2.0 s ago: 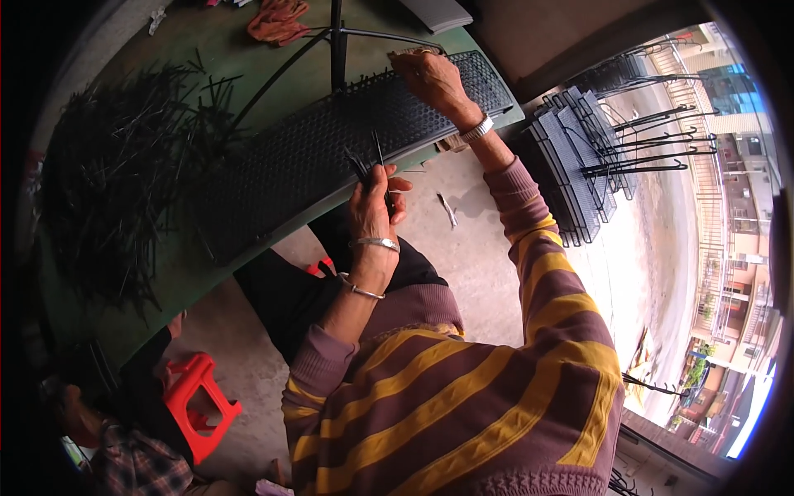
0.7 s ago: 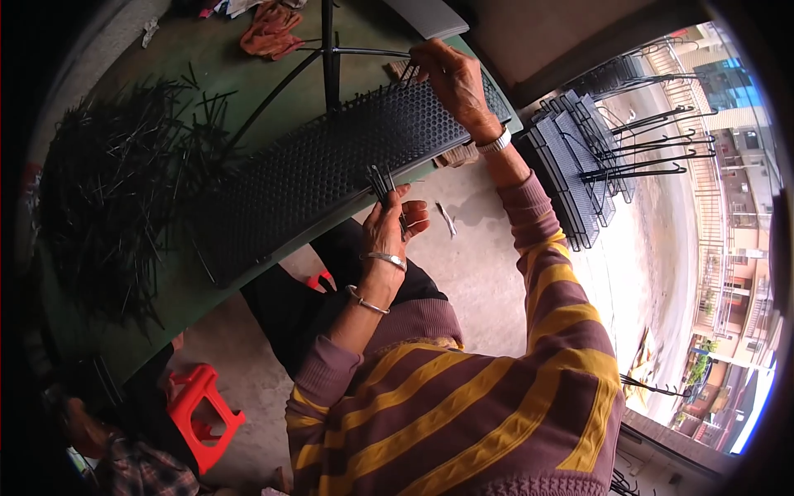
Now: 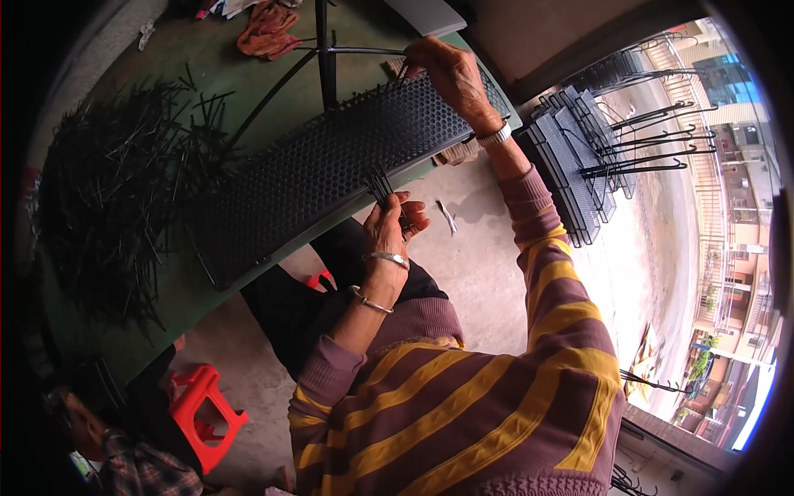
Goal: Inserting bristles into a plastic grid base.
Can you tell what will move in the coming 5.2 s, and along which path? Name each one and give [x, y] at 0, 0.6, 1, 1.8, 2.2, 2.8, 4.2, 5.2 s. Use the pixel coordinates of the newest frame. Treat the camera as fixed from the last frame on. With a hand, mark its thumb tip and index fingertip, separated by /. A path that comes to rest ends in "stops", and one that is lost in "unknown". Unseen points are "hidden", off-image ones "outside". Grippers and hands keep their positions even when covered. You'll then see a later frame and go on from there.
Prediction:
bunch of black plastic strips: [382, 192] [384, 185] [378, 173] [376, 174] [392, 172] [395, 174] [387, 167] [372, 171]
black plastic strip: hidden hidden hidden hidden [407, 155] [419, 71] [415, 69] [406, 69]
left hand: [392, 192]/[406, 194] [391, 184]/[405, 188] [387, 175]/[401, 177] [390, 171]/[401, 173] [406, 168]/[418, 170] [402, 172]/[416, 175] [395, 168]/[410, 173] [383, 174]/[392, 174]
right hand: [420, 57]/[412, 54] [410, 62]/[405, 61] [402, 68]/[395, 65] [395, 126]/[394, 117] [411, 138]/[410, 142] [439, 53]/[435, 51] [432, 56]/[430, 53] [414, 75]/[412, 74]

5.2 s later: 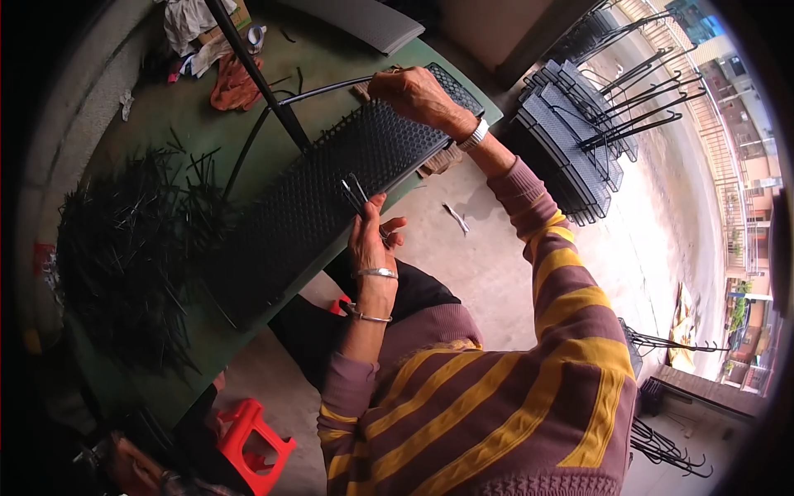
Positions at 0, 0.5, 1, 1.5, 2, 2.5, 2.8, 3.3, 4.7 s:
black mesh rack with hook frame: [339, 188] [342, 183] [334, 196] [329, 203] stops
bunch of black plastic strips: [359, 198] [362, 199] [394, 187] [405, 198] [394, 194] [394, 193] [386, 191] stops
black plastic strip: hidden hidden hidden [409, 185] [400, 109] [389, 112] [380, 115] [382, 113] [374, 109]
left hand: [369, 200]/[379, 196] [362, 201]/[376, 195] [399, 195]/[416, 193] [409, 195]/[424, 196] [402, 198]/[421, 206] [395, 198]/[417, 205] [390, 196]/[408, 202] [391, 199]/[406, 199] [386, 196]/[405, 193]
right hand: [378, 95]/[376, 94] [443, 75]/[456, 67] [447, 113]/[459, 94] [408, 170]/[405, 168] [417, 93]/[417, 90] [406, 97]/[400, 94] [392, 101]/[387, 98] [392, 100]/[389, 98] [383, 106]/[378, 104]

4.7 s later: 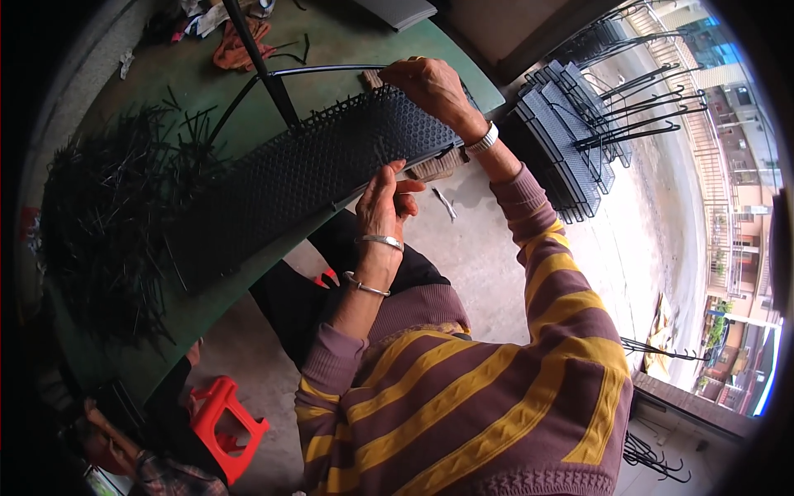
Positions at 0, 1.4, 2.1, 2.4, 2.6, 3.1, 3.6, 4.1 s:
black plastic strip: hidden [385, 151] [406, 75] [404, 76] [406, 76] [404, 77] [397, 79] [388, 70]
left hand: [384, 163]/[402, 163] [388, 164]/[408, 166] [373, 167]/[397, 184] [378, 173]/[396, 190] [379, 175]/[397, 192] [379, 180]/[397, 195] [378, 186]/[397, 199] [373, 187]/[393, 199]
right hand: [389, 76]/[384, 74] [388, 141]/[385, 143] [426, 58]/[423, 58] [423, 57]/[421, 57] [425, 58]/[425, 58] [421, 61]/[420, 60] [408, 67]/[404, 69] [401, 68]/[394, 62]

